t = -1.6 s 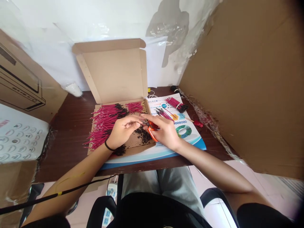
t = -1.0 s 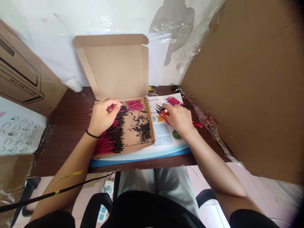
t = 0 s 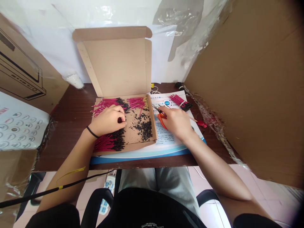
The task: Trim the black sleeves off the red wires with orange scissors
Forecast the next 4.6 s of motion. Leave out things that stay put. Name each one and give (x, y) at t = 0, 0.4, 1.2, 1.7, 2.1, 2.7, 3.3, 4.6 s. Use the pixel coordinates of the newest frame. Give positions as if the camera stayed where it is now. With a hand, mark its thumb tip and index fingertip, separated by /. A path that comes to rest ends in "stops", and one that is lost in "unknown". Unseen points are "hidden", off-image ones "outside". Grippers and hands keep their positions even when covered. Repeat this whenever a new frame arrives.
orange-handled scissors: (161, 115) (160, 116) (151, 113) (153, 116) (153, 118) (154, 118) (153, 118) (152, 120)
red wire with black sleeve: (122, 120) (119, 102) (140, 107) (143, 111) (143, 111) (144, 113) stops
left hand: (126, 122)/(123, 124) (118, 98)/(120, 102) (140, 106)/(141, 107) (145, 111)/(143, 111) (145, 112)/(145, 114) (147, 114)/(146, 115) (146, 112)/(145, 113) (148, 114)/(142, 115)
right hand: (161, 113)/(161, 113) (159, 115)/(158, 113) (148, 111)/(146, 107) (147, 116)/(146, 112) (148, 117)/(147, 111) (149, 116)/(149, 115) (151, 117)/(147, 114) (149, 118)/(147, 119)

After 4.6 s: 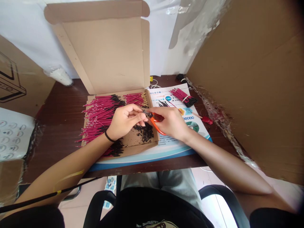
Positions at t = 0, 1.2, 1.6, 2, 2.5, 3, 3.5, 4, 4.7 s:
left hand: (148, 114)/(141, 115) (142, 111)/(142, 119) (141, 112)/(141, 115) (142, 112)/(144, 119) (141, 113)/(142, 118) (142, 111)/(144, 116) (142, 113)/(140, 114) (139, 113)/(141, 117) (144, 113)/(142, 115)
right hand: (149, 117)/(147, 118) (148, 118)/(144, 111) (147, 119)/(144, 111) (149, 118)/(145, 110) (148, 119)/(144, 110) (151, 117)/(147, 111) (148, 118)/(145, 110) (151, 118)/(147, 111) (151, 116)/(147, 112)

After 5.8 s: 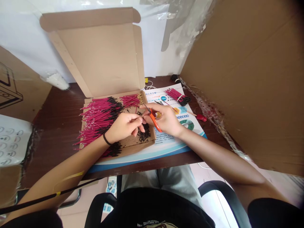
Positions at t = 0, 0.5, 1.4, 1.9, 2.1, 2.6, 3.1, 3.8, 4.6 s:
red wire with black sleeve: (143, 116) (142, 117) (138, 118) (137, 120) (138, 120) (138, 120) (137, 120) (137, 117) (135, 114)
left hand: (144, 120)/(143, 129) (144, 123)/(143, 129) (138, 120)/(141, 123) (139, 121)/(141, 125) (139, 121)/(141, 125) (139, 121)/(142, 126) (139, 120)/(141, 125) (138, 118)/(140, 122) (135, 115)/(138, 118)
right hand: (144, 118)/(140, 108) (147, 116)/(142, 109) (153, 113)/(147, 111) (153, 114)/(146, 112) (154, 113)/(146, 112) (153, 114)/(147, 113) (155, 113)/(150, 114) (152, 116)/(151, 115) (144, 123)/(145, 119)

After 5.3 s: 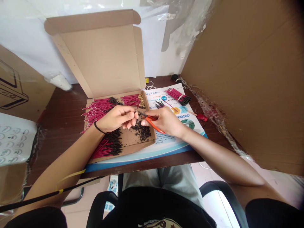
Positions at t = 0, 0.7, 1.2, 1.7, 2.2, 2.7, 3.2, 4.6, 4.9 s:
orange-handled scissors: (149, 119) (153, 112) (152, 116) (151, 118) stops
red wire with black sleeve: (136, 111) (138, 110) (138, 114) (137, 117) stops
left hand: (137, 114)/(137, 119) (138, 112)/(140, 113) (137, 115)/(140, 120) (137, 116)/(141, 120) stops
right hand: (141, 122)/(145, 124) (148, 111)/(152, 110) (152, 114)/(148, 109) (153, 113)/(147, 110) (152, 114)/(148, 111) (152, 114)/(148, 112) (153, 113)/(150, 113) (153, 114)/(149, 112) (153, 114)/(152, 115)

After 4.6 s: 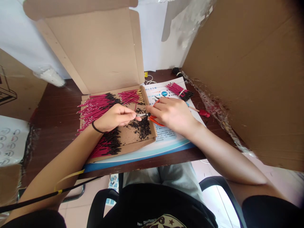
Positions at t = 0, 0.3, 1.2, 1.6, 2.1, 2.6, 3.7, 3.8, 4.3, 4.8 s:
orange-handled scissors: (151, 117) (151, 116) (157, 103) (154, 108) (155, 106) (156, 105) (155, 107) (150, 112) (149, 119) (158, 111)
red wire with black sleeve: (137, 115) (137, 116) (139, 109) (141, 111) (142, 111) (139, 112) (148, 132) (142, 120) (141, 107) (127, 92)
left hand: (138, 115)/(140, 121) (138, 116)/(141, 120) (139, 111)/(140, 114) (145, 113)/(143, 120) (144, 113)/(143, 121) (143, 114)/(142, 111) (144, 150)/(137, 153) (136, 132)/(133, 138) (138, 110)/(141, 110) (123, 93)/(129, 88)
right hand: (153, 111)/(149, 109) (153, 110)/(152, 111) (145, 106)/(144, 97) (142, 112)/(141, 100) (144, 113)/(141, 100) (145, 114)/(145, 102) (146, 111)/(147, 103) (146, 112)/(143, 107) (145, 115)/(140, 111) (144, 108)/(145, 106)

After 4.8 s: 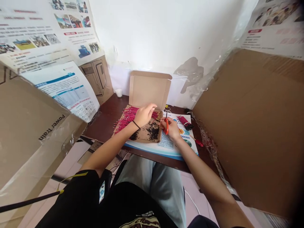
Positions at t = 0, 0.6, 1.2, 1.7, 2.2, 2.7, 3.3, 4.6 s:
orange-handled scissors: (167, 125) (167, 123) (166, 123) (166, 123) (163, 125) (161, 127) stops
red wire with black sleeve: hidden hidden hidden (141, 115) (156, 118) (155, 120) (155, 121) (156, 118)
left hand: (153, 108)/(156, 108) (158, 113)/(160, 115) (141, 116)/(140, 117) (141, 115)/(139, 117) (155, 118)/(155, 120) (156, 120)/(155, 122) (156, 122)/(155, 123) (156, 119)/(155, 122)
right hand: (160, 119)/(161, 120) (160, 118)/(161, 120) (160, 120)/(161, 120) (159, 121)/(161, 120) (160, 122)/(159, 123) (159, 124)/(158, 123) stops

